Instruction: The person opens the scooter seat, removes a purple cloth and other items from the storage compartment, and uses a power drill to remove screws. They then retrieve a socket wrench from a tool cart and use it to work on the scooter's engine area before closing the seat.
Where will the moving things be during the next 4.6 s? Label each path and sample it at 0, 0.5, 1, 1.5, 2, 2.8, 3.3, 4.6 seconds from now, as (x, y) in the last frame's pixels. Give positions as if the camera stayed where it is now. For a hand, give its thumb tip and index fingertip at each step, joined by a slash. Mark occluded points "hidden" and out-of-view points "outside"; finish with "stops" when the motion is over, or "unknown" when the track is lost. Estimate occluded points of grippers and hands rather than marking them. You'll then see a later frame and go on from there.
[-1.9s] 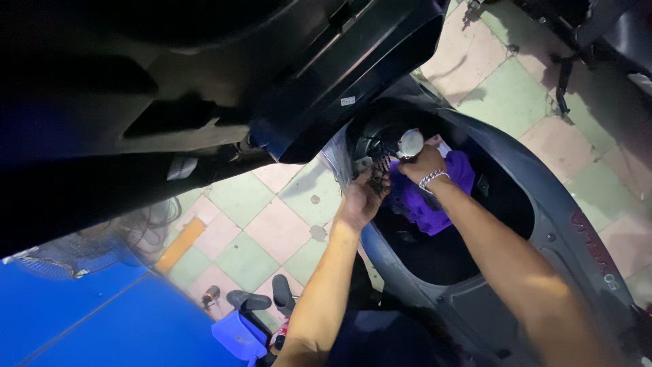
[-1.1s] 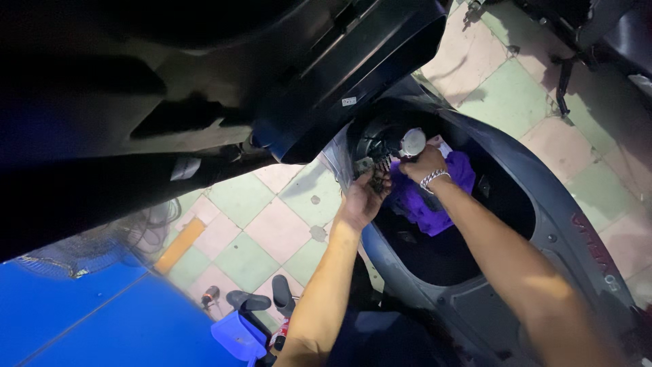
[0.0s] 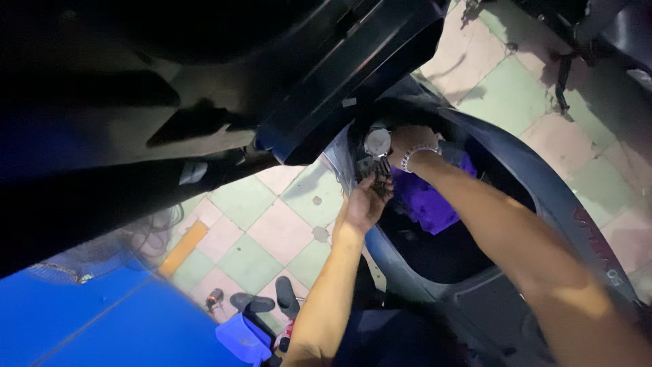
cordless power drill: (379, 145) (406, 145) (435, 164) (414, 155) (383, 145) (457, 203) (455, 323) (271, 201)
handful of dark screws: (382, 185) (382, 183) hidden hidden hidden hidden (324, 208) (302, 106)
left hand: (374, 174)/(384, 176) (374, 173)/(384, 175) (384, 178)/(391, 174) (383, 183)/(393, 178) (378, 179)/(387, 175) (376, 164)/(384, 170) (312, 189)/(321, 196) (295, 113)/(294, 94)
right hand: (392, 153)/(398, 144) (404, 154)/(419, 142) (414, 179)/(420, 168) (403, 171)/(409, 159) (387, 159)/(396, 151) (433, 220)/(457, 201) (440, 310)/(433, 285) (306, 211)/(305, 190)

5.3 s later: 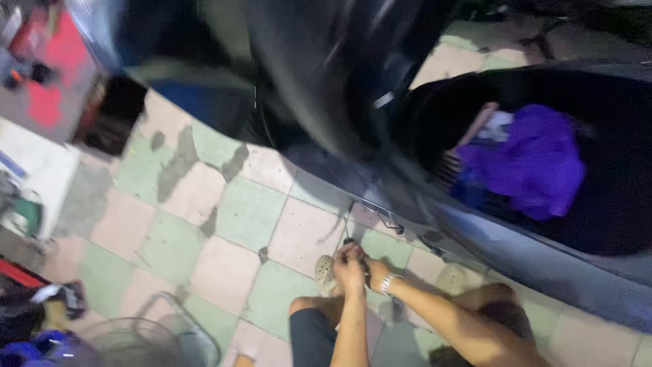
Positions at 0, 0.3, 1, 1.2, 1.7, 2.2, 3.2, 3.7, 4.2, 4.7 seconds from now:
left hand: (353, 252)/(354, 245) (436, 269)/(439, 265) outside/(620, 226) (625, 290)/(586, 231) outside outside outside outside outside outside
right hand: (366, 273)/(358, 258) (477, 344)/(466, 318) outside outside outside outside outside outside outside outside

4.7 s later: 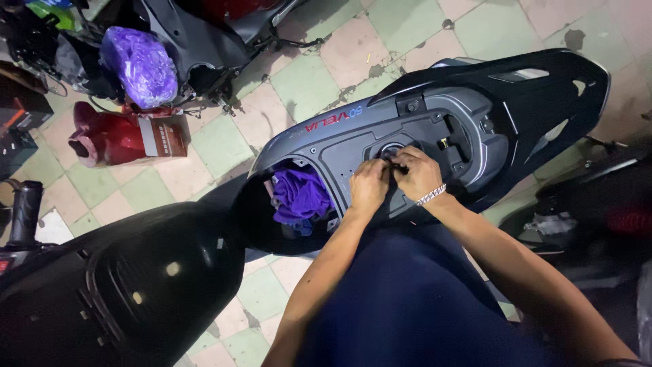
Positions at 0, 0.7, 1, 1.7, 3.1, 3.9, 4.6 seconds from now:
black scooter seat with storage bin: (117, 293) (117, 293) (117, 293) (117, 293) (117, 293) (328, 154) (359, 175)
left hand: (387, 167)/(386, 165) (386, 172)/(385, 168) (387, 171)/(385, 166) (385, 163)/(384, 159) (227, 309)/(215, 324) (291, 301)/(233, 300) (208, 243)/(225, 238)
right hand: (396, 169)/(394, 160) (395, 165)/(395, 159) (394, 165)/(395, 162) (399, 166)/(396, 155) (373, 225)/(368, 228) (399, 215)/(396, 215) (380, 220)/(385, 220)

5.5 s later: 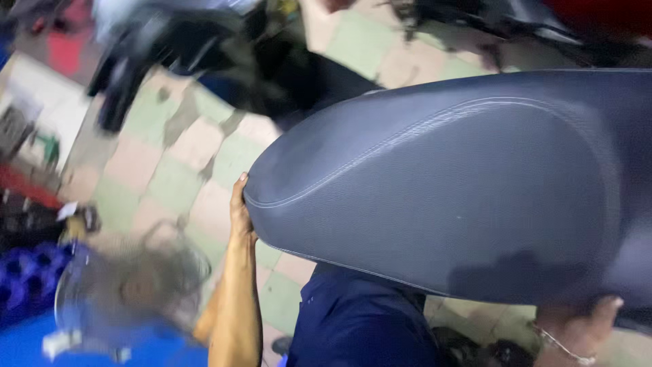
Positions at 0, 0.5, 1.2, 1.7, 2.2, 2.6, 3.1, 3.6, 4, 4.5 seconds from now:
black scooter seat with storage bin: (489, 189) (241, 232) (219, 156) outside stops
left hand: (243, 176)/(264, 173) (149, 362)/(165, 347) (207, 225)/(220, 226) (162, 235)/(173, 234) outside/(11, 226) outside outside outside outside outside
right hand: (624, 298)/(597, 254) (291, 220)/(293, 211) (228, 146)/(238, 150) (179, 201)/(198, 196) (11, 210)/(24, 202) outside outside outside outside outside

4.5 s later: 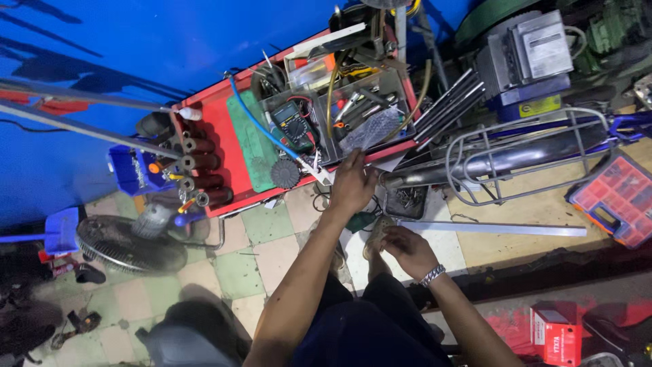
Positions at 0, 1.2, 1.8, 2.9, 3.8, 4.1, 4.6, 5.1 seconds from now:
socket wrench and screwdriver: (351, 104) (359, 98) (317, 207) outside outside outside outside outside
clear bubble wrap bag: (370, 131) (378, 118) (378, 118) hidden hidden hidden hidden hidden
left hand: (375, 172)/(361, 150) (356, 115)/(357, 112) (321, 219)/(326, 202) outside outside outside outside outside
right hand: (384, 246)/(385, 233) (395, 247)/(396, 234) (354, 218)/(351, 198) outside outside outside outside outside

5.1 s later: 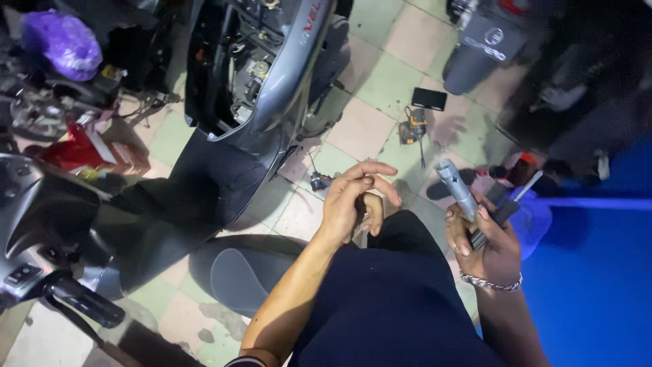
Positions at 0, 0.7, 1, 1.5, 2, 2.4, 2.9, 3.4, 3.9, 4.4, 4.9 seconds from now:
socket wrench and screwdriver: (474, 200) (550, 56) (509, 50) (400, 64) (268, 80) (241, 78) (249, 90) (258, 100) (254, 98) (251, 91) (245, 36)
left hand: (364, 198)/(379, 187) (488, 78)/outside (420, 104)/(420, 57) (367, 91)/(342, 73) (240, 84)/(241, 79) (240, 100)/(240, 110) (242, 107)/(243, 117) (241, 108)/(243, 117) (238, 106)/(239, 116) (233, 100)/(237, 111) (250, 62)/(254, 72)
right hand: (485, 214)/(464, 189) (565, 61)/(532, 61) (528, 54)/(496, 58) (413, 65)/(385, 72) (278, 92)/(289, 93) (241, 81)/(249, 74) (249, 93)/(254, 88) (262, 98)/(258, 92) (257, 95)/(255, 91) (250, 92)/(255, 83) (241, 50)/(253, 57)

